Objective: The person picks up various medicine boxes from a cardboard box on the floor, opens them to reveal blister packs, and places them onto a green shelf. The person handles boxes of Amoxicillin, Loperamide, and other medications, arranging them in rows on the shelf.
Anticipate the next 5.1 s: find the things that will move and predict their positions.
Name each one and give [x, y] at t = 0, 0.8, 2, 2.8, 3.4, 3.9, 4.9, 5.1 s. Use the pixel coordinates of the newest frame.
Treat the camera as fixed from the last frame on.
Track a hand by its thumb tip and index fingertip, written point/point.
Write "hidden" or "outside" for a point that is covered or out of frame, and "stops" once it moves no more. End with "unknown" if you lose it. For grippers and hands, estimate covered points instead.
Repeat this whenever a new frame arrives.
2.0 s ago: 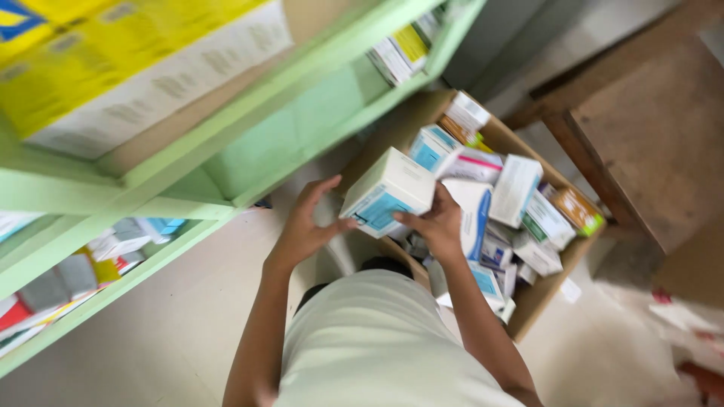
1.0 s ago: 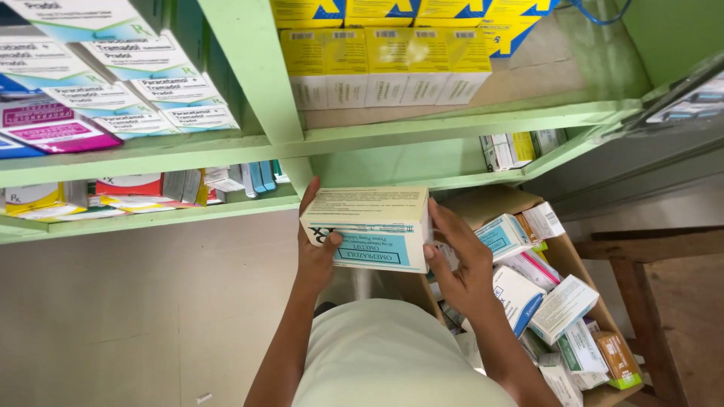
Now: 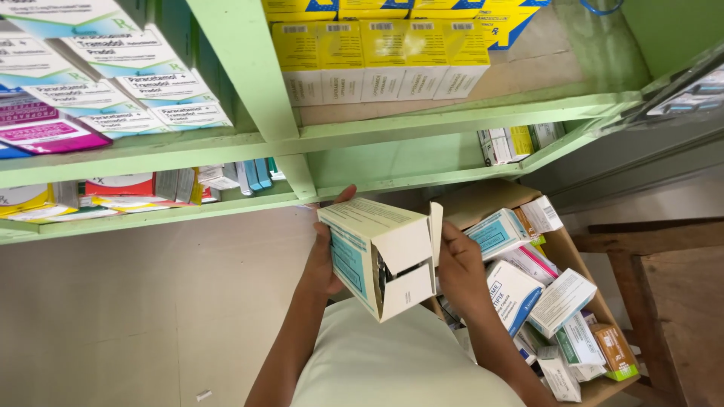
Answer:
white and teal Omeprazole box: [376, 256] [375, 236] [374, 273] [359, 254] [349, 260] stops
left hand: [315, 227]/[353, 189] [312, 222]/[341, 197] [321, 233]/[355, 207] [297, 230]/[334, 200] [284, 238]/[322, 198] [289, 238]/[327, 198] [297, 243]/[326, 201] [295, 243]/[323, 201]
right hand: [439, 233]/[425, 220] [417, 280]/[422, 279] [430, 247]/[417, 233] [495, 248]/[489, 229] [395, 352]/[397, 255] [402, 327]/[395, 251] [456, 297]/[412, 254] [444, 290]/[403, 251]

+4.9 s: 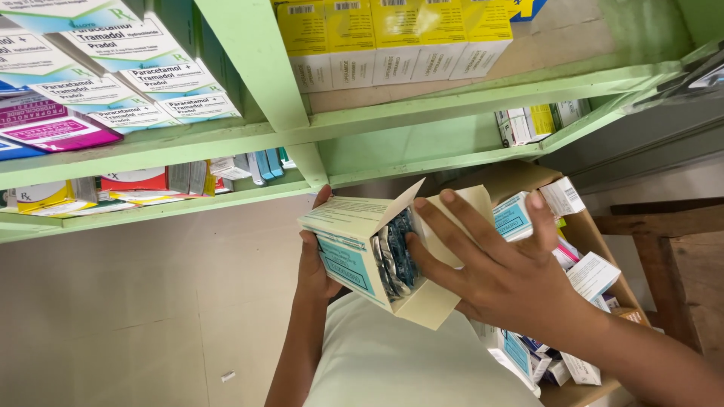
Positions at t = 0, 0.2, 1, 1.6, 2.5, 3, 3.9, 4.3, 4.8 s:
white and teal Omeprazole box: [362, 249] [357, 251] [358, 254] [360, 258] [361, 259] [376, 273] [373, 250] [375, 237] [376, 228]
left hand: [301, 233]/[328, 189] [298, 234]/[326, 189] [298, 235]/[332, 190] [298, 235]/[332, 190] [300, 237]/[333, 191] [317, 240]/[349, 200] [305, 235]/[330, 194] [316, 232]/[326, 197] [324, 237]/[325, 196]
right hand: [465, 288]/[420, 244] [452, 280]/[410, 242] [448, 299]/[399, 257] [442, 307]/[394, 270] [432, 302]/[376, 283] [411, 284]/[405, 227] [525, 245]/[567, 212] [533, 230]/[483, 174] [447, 230]/[450, 180]

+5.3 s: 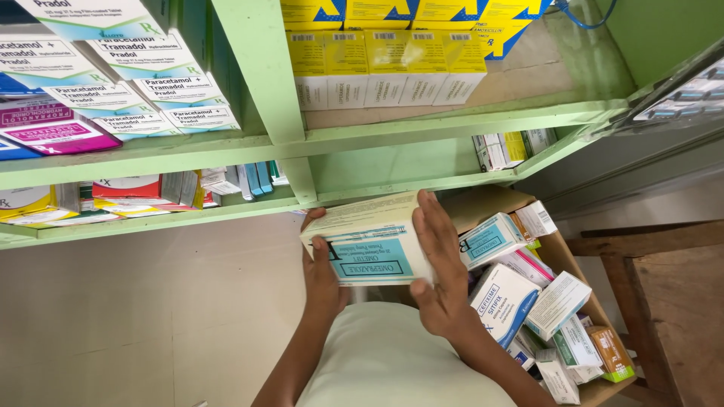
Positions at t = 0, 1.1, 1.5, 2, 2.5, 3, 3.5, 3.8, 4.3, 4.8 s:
white and teal Omeprazole box: [366, 241] [574, 121] [597, 29] [608, 38] [611, 36] [617, 34] [635, 2] [622, 24] [639, 16] [629, 32]
left hand: [316, 240]/[324, 210] [471, 169]/[478, 139] [497, 144]/[512, 128] [489, 161]/[497, 141] [488, 163]/[495, 144] [486, 164]/[490, 148] [485, 164]/[488, 151] [483, 164]/[484, 153] [485, 163]/[484, 153] [482, 161]/[479, 146]
right hand: [419, 271]/[421, 207] [520, 177]/[599, 123] [590, 53]/outside [595, 56]/[639, 14] [598, 50]/outside [596, 52]/[650, 16] [616, 29]/outside [612, 54]/[659, 2] [603, 38]/outside [549, 38]/[562, 3]

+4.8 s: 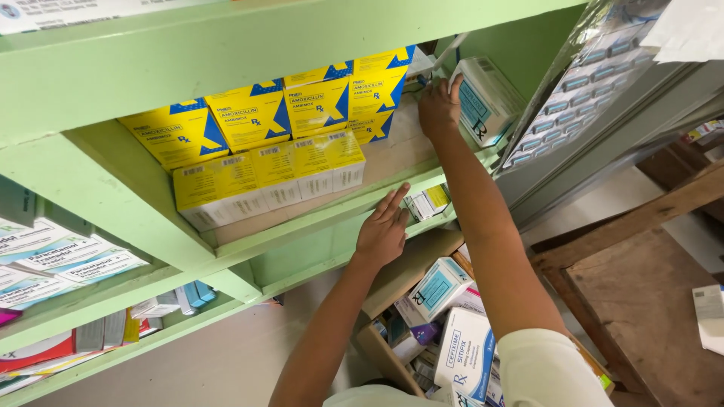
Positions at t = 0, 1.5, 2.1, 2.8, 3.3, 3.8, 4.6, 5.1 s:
white and teal Omeprazole box: [484, 102] hidden hidden [346, 249] stops
white and teal Omeprazole box: [440, 287] [440, 287] [461, 315] [375, 330] [262, 400] outside outside [263, 397]
left hand: [404, 232]/[398, 219] [443, 404]/[441, 386] [417, 406]/[418, 394] [343, 338]/[348, 316] outside/[219, 354] outside/[220, 377] outside/[231, 386] outside/[252, 401]
right hand: [431, 110]/[432, 82] outside [451, 309]/[501, 301] [406, 355]/[416, 293] [296, 385]/[274, 352] [294, 347]/[274, 329] outside/[274, 333] [314, 338]/[314, 353]

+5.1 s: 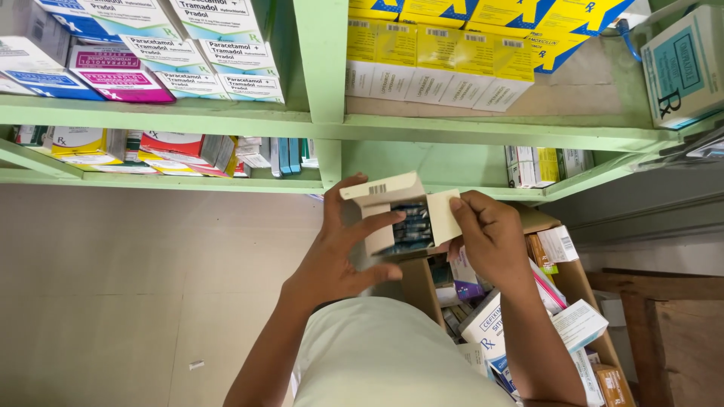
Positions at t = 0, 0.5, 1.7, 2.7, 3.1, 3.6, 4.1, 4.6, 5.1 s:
white and teal Omeprazole box: [398, 224] [422, 210] [429, 222] [417, 212] [416, 214] [417, 217] [420, 220] stops
left hand: [400, 278]/[399, 219] [379, 225]/[379, 204] [378, 245]/[383, 175] [406, 267]/[373, 185] [402, 269]/[373, 187] [406, 272]/[375, 189] [413, 279]/[378, 193] [415, 274]/[384, 191] [415, 274]/[383, 191]
right hand: [454, 201]/[443, 216] [489, 195]/[469, 201] [501, 212]/[479, 202] [424, 291]/[438, 254] [424, 287]/[441, 245] [426, 288]/[447, 245] [424, 293]/[452, 269] [429, 285]/[459, 267] [424, 284]/[454, 272]

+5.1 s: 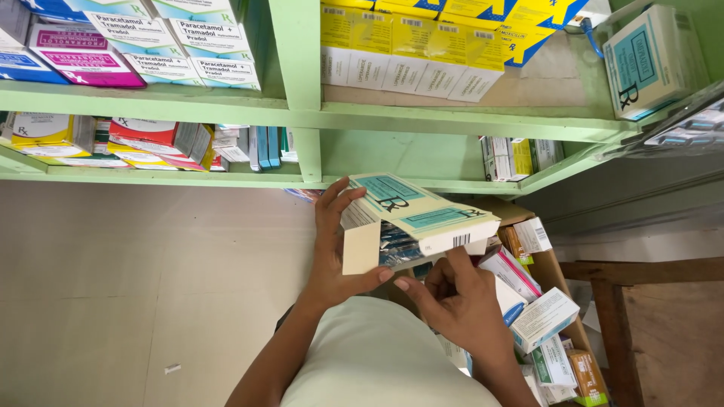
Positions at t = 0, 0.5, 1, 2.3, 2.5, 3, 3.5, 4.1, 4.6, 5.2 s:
white and teal Omeprazole box: [402, 218] [401, 231] [402, 234] [381, 214] [368, 211] [402, 194] [635, 107] [640, 45] [633, 58] [636, 77]
left hand: [393, 272]/[360, 190] [370, 258]/[361, 197] [303, 230]/[367, 197] [351, 217]/[357, 190] [328, 205]/[364, 192] [328, 170]/[397, 179] [554, 135]/[568, 119] [598, 92]/[610, 71] [593, 109]/[601, 76] [606, 103]/[597, 88]
right hand: [403, 283]/[432, 269] [432, 239]/[433, 173] [430, 231]/[417, 197] [379, 241]/[370, 228] [376, 266]/[384, 203] [432, 241]/[453, 177] [602, 161]/[704, 145] [614, 78]/[681, 69] [586, 111]/[628, 110] [605, 93]/[694, 98]

